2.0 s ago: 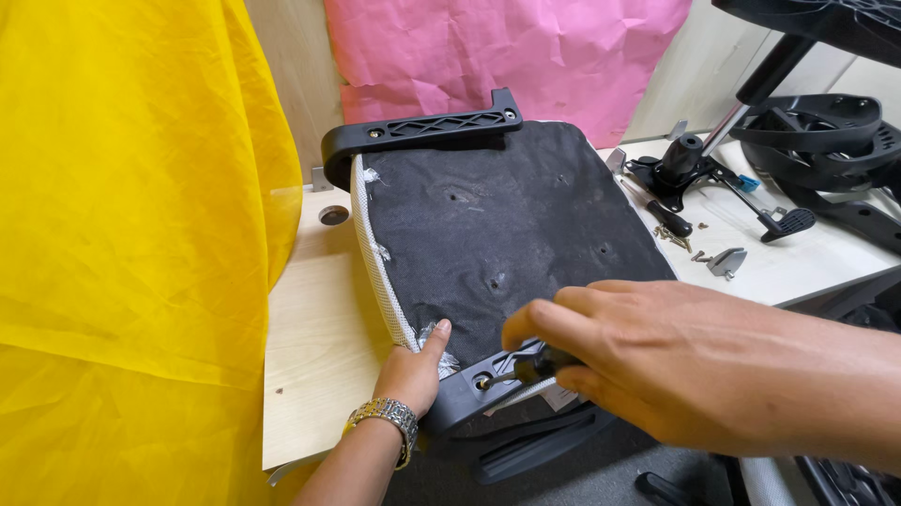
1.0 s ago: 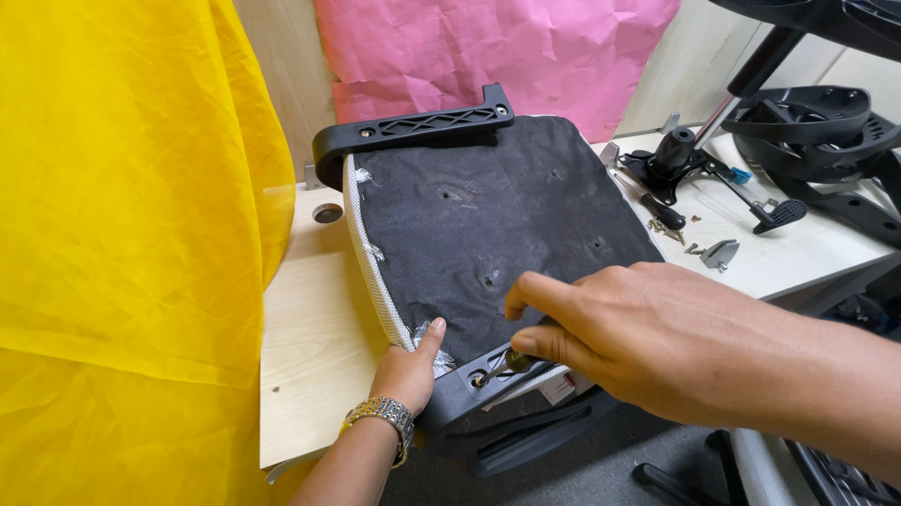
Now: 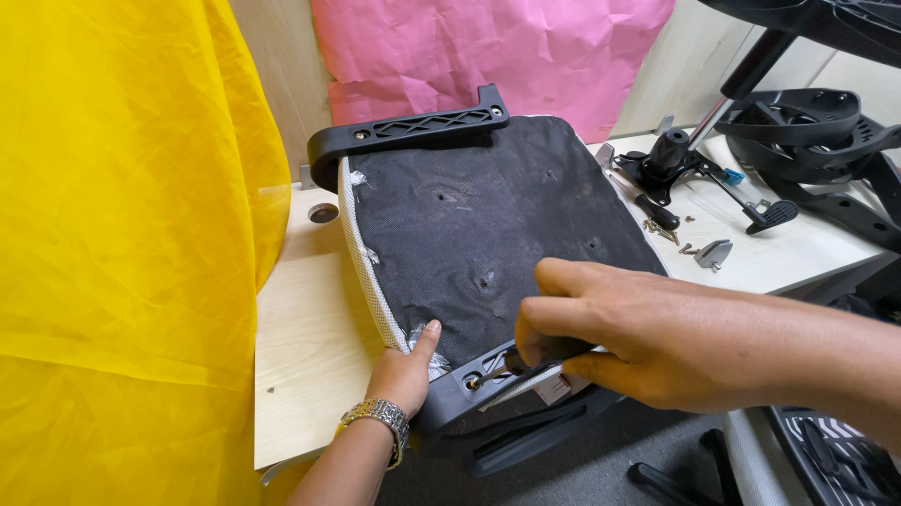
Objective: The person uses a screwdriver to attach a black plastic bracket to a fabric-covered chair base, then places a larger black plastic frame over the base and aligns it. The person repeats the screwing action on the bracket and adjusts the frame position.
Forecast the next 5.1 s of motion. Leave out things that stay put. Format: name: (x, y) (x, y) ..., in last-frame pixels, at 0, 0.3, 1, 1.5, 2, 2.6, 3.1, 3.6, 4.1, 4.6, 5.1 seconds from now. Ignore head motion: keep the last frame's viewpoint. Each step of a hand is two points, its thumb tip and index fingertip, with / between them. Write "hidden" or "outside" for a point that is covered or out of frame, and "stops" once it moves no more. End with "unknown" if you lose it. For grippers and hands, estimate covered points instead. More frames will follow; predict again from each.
black-handled screwdriver: (521, 361) (521, 367) (529, 378) (529, 371) (502, 386) (520, 387) (515, 384) (508, 386) (523, 385) (521, 380) (521, 388)
right hand: (552, 389)/(521, 370) (543, 368)/(534, 336) (562, 387)/(576, 385) (556, 406)/(528, 358) (567, 426)/(556, 400) (540, 410)/(538, 375) (526, 390)/(550, 361) (548, 444)/(546, 413) (548, 422)/(517, 390) (540, 393)/(544, 366) (541, 454)/(530, 375)

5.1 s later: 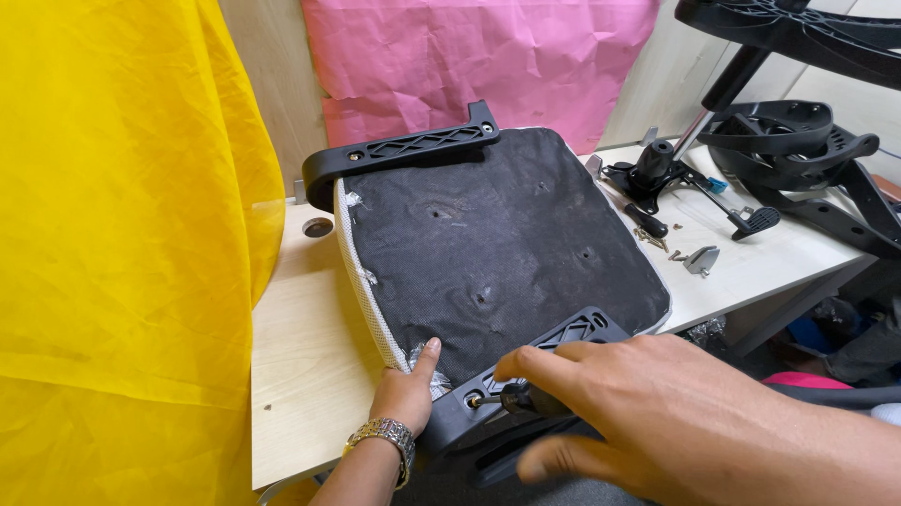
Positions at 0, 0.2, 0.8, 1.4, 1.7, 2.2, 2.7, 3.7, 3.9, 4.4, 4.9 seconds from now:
black-handled screwdriver: (518, 398) (520, 400) (519, 393) (511, 389) (490, 406) (501, 407) (511, 408) (488, 433) (522, 412) (590, 368) (609, 370)
black plastic loop armrest: (510, 419) (510, 419) (510, 419) (510, 419) (510, 419) (510, 419) (510, 419) (510, 419) (510, 419) (510, 419) (538, 411)
brass-coloured screw: (474, 401) (475, 402) (474, 401) (473, 402) (472, 405) (469, 407) (471, 408) (473, 413) (471, 412) (471, 412) (476, 421)
left hand: (437, 340)/(403, 370) (436, 341)/(403, 375) (437, 341)/(404, 375) (435, 343)/(402, 377) (432, 346)/(400, 379) (432, 347)/(399, 384) (434, 345)/(398, 379) (437, 349)/(404, 384) (437, 349)/(405, 383) (431, 351)/(402, 388) (437, 354)/(408, 392)
right hand: (540, 462)/(526, 384) (540, 428)/(500, 381) (529, 418)/(495, 369) (537, 403)/(512, 359) (580, 438)/(507, 429) (588, 442)/(482, 415) (539, 433)/(539, 396) outside/(508, 480) (552, 491)/(517, 464) (559, 273)/(557, 259) (520, 433)/(493, 388)

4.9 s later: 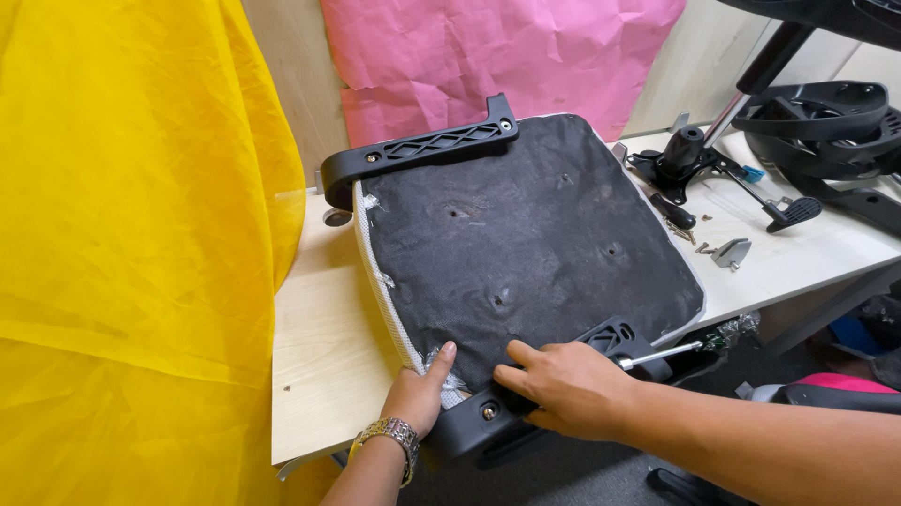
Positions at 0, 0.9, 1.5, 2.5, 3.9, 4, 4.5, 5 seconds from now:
black-handled screwdriver: (625, 364) (639, 368) (669, 388) (824, 13) hidden hidden hidden hidden
black plastic loop armrest: (542, 408) (560, 416) (556, 445) (773, 160) (540, 156) (538, 160) (545, 164) (546, 177)
brass-coloured screw: (489, 412) (501, 418) (532, 435) (583, 127) (442, 184) (441, 187) (447, 191) hidden
left hand: (452, 344)/(425, 380) (434, 353)/(421, 376) (440, 357)/(426, 389) (406, 377)/(346, 367) (427, 194)/(433, 199) (425, 197)/(432, 202) (431, 201)/(440, 203) (428, 204)/(428, 211)
right hand: (532, 424)/(506, 380) (547, 442)/(523, 396) (576, 461)/(550, 413) (639, 160)/(586, 132) (445, 179)/(438, 189) stops

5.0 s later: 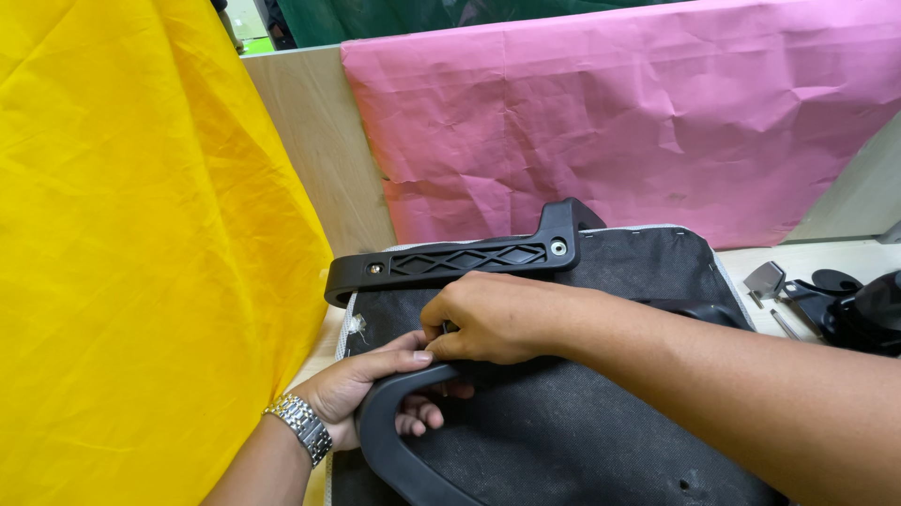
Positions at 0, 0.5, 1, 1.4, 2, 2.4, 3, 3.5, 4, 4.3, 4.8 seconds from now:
black plastic loop armrest: (563, 408) (569, 408) (568, 413) (578, 413) (715, 454) (696, 451) (686, 459) (765, 481) outside outside outside
brass-coloured screw: hidden hidden hidden (460, 318) (783, 347) (806, 406) (805, 396) hidden hidden hidden hidden
left hand: (422, 354)/(442, 340) (426, 356)/(451, 339) (424, 356)/(449, 339) (478, 356)/(450, 381) (561, 374)/(528, 333) (562, 355)/(539, 333) (560, 357)/(537, 336) (593, 381)/(553, 365) (640, 385)/(600, 377) (709, 430)/(660, 407) outside
right hand: (431, 352)/(439, 343) (434, 355)/(436, 345) (437, 350)/(451, 343) (459, 300)/(483, 296) (776, 322)/(820, 364) (814, 394)/(835, 421) (824, 397)/(826, 407) (886, 494)/(868, 468) outside outside outside

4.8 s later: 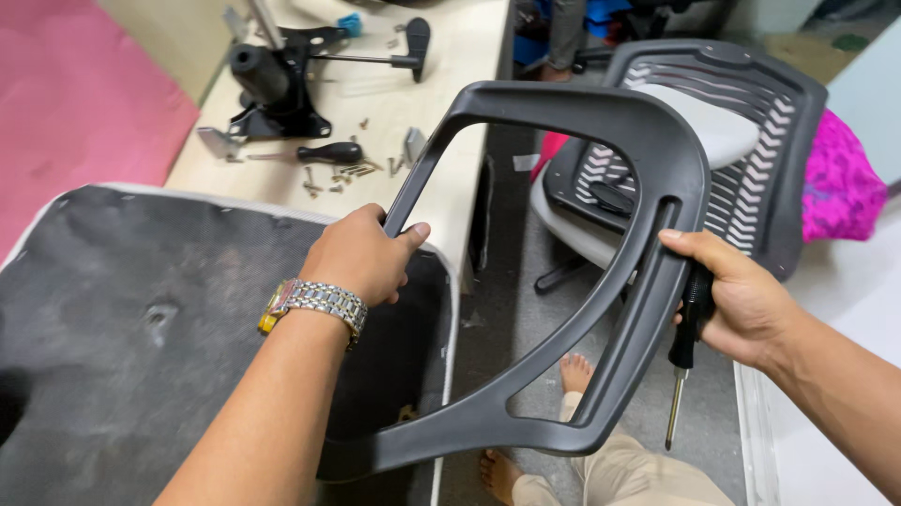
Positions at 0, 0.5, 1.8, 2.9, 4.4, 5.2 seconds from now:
black-handled screwdriver: (686, 342) (766, 333) (766, 262) (648, 282) outside outside
black plastic loop armrest: (542, 274) (655, 196) (652, 140) (698, 149) hidden hidden
left hand: (424, 228)/(395, 247) (561, 156)/(523, 163) (595, 144)/(555, 116) (582, 180)/(581, 225) outside outside
right hand: (668, 230)/(659, 248) (733, 243)/(719, 244) (705, 202)/(720, 192) (549, 244)/(552, 257) outside outside

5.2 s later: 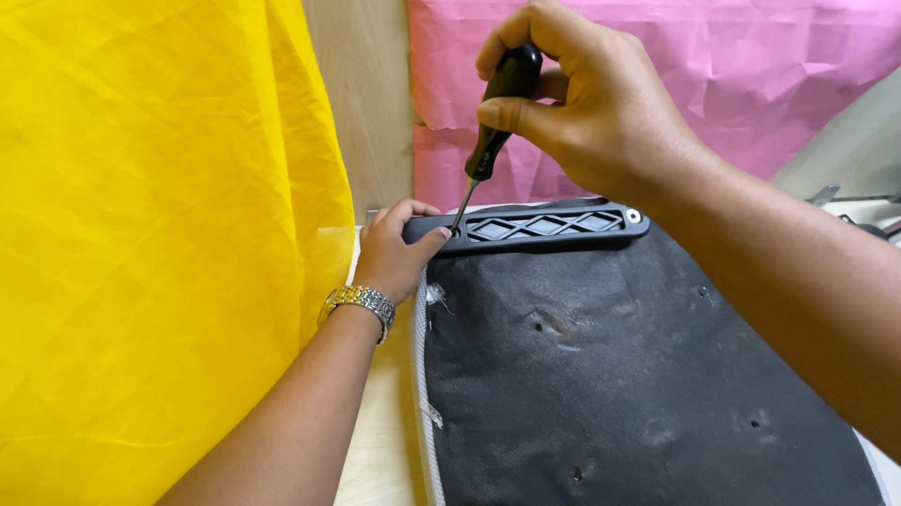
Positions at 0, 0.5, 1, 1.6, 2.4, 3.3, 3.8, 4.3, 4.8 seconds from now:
black-handled screwdriver: (486, 152) (462, 155) (462, 167) (460, 161) (452, 183) (460, 180) (455, 197) (461, 174) (562, 191)
left hand: (447, 237)/(434, 216) (465, 247)/(445, 209) (457, 241)/(452, 215) (457, 243)/(445, 204) (459, 245)/(448, 209) (455, 246)/(428, 213) stops
right hand: (486, 110)/(495, 70) (458, 126)/(465, 93) (458, 146)/(462, 116) (437, 119)/(473, 109) (433, 160)/(452, 131) (472, 175)/(457, 146) (453, 198)/(395, 131) (453, 169)/(421, 119) (598, 173)/(580, 163)

